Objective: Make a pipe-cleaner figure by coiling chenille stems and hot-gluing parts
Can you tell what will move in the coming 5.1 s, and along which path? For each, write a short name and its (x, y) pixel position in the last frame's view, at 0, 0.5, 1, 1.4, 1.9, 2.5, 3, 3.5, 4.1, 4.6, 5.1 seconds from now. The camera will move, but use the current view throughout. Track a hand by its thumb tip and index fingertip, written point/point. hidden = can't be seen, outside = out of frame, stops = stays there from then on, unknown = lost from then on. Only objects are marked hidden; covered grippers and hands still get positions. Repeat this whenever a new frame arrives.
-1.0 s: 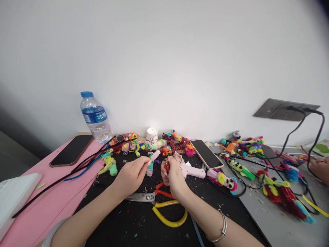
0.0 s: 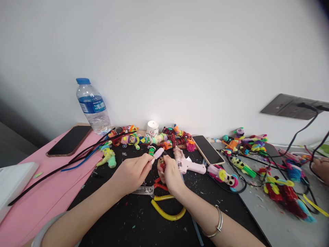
pale pink pipe-cleaner piece: (158, 154) (158, 155) (158, 156) (157, 154) (155, 160) (155, 162) (156, 156) stops
red lighter: (162, 165) (163, 165) (163, 164) (166, 163) (169, 159) (168, 159) (167, 160) (164, 164) stops
left hand: (150, 162)/(152, 164) (151, 164)/(153, 165) (151, 164)/(152, 167) (149, 161)/(150, 164) (152, 161)/(154, 167) (155, 162)/(153, 172) (154, 159)/(152, 167) (151, 163)/(152, 165) (152, 163)/(153, 166) stops
right hand: (164, 154)/(164, 169) (163, 156)/(163, 172) (164, 155)/(163, 171) (167, 151)/(162, 165) (159, 155)/(162, 158) (160, 155)/(162, 157) (165, 152)/(162, 156) (165, 155)/(164, 171) stops

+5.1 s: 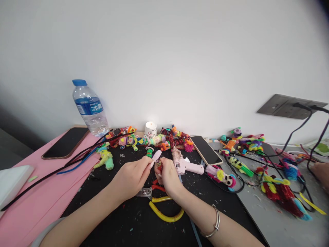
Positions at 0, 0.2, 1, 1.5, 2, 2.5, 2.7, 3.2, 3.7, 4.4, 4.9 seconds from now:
red lighter: (159, 166) (160, 166) (162, 165) (164, 163) (162, 164) (162, 164) (162, 164) (163, 164) (162, 164) (164, 163) (165, 162)
right hand: (160, 159)/(161, 173) (161, 158)/(161, 173) (163, 156)/(162, 171) (164, 153)/(163, 171) (162, 156)/(162, 172) (163, 155)/(162, 171) (162, 156)/(162, 171) (163, 155)/(163, 172) (162, 157)/(162, 172) (164, 155)/(163, 170) (166, 154)/(164, 169)

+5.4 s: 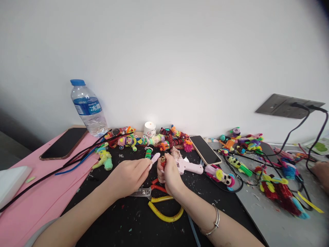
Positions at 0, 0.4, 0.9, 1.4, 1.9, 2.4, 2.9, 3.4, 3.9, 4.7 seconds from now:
pale pink pipe-cleaner piece: (155, 158) (154, 158) (154, 157) (154, 157) (154, 158) (154, 158) (154, 158) (154, 157) (153, 156) (151, 153)
left hand: (149, 167)/(151, 168) (148, 167)/(150, 168) (147, 166)/(149, 166) (147, 166)/(149, 168) (147, 167)/(149, 168) (147, 167)/(150, 168) (147, 167)/(150, 169) (147, 167)/(149, 167) (148, 166)/(150, 166) (145, 153)/(144, 159)
right hand: (164, 154)/(163, 170) (163, 154)/(162, 170) (162, 154)/(161, 170) (162, 155)/(161, 169) (163, 155)/(162, 169) (162, 155)/(161, 169) (163, 155)/(161, 168) (161, 156)/(160, 167) (160, 157)/(160, 170) (154, 159)/(155, 152)

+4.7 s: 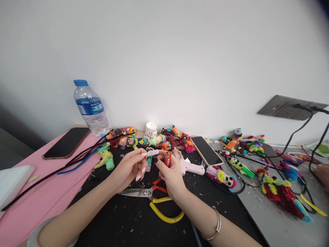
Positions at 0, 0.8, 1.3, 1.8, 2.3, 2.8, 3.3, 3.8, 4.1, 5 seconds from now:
left hand: (147, 153)/(146, 159) (149, 155)/(147, 162) (151, 161)/(154, 164) (147, 162)/(152, 164) (149, 163)/(151, 166) (147, 162)/(151, 163) (146, 160)/(147, 162) (148, 165)/(152, 163) stops
right hand: (156, 159)/(157, 153) (156, 158)/(155, 155) (158, 155)/(159, 158) (157, 156)/(159, 158) (157, 156)/(158, 157) (157, 156)/(157, 158) (166, 152)/(158, 163) (164, 154)/(163, 168) (165, 152)/(163, 167) (166, 150)/(164, 167)

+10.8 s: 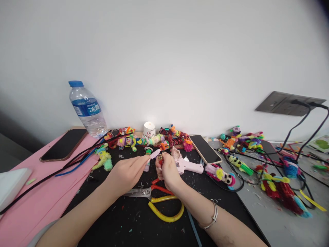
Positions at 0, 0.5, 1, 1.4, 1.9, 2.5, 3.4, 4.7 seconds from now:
left hand: (144, 163)/(150, 158) (146, 164)/(151, 159) (147, 164)/(151, 159) (147, 163)/(151, 159) (147, 163)/(151, 158) (146, 163)/(151, 158) (147, 164)/(151, 159) (147, 157)/(149, 161)

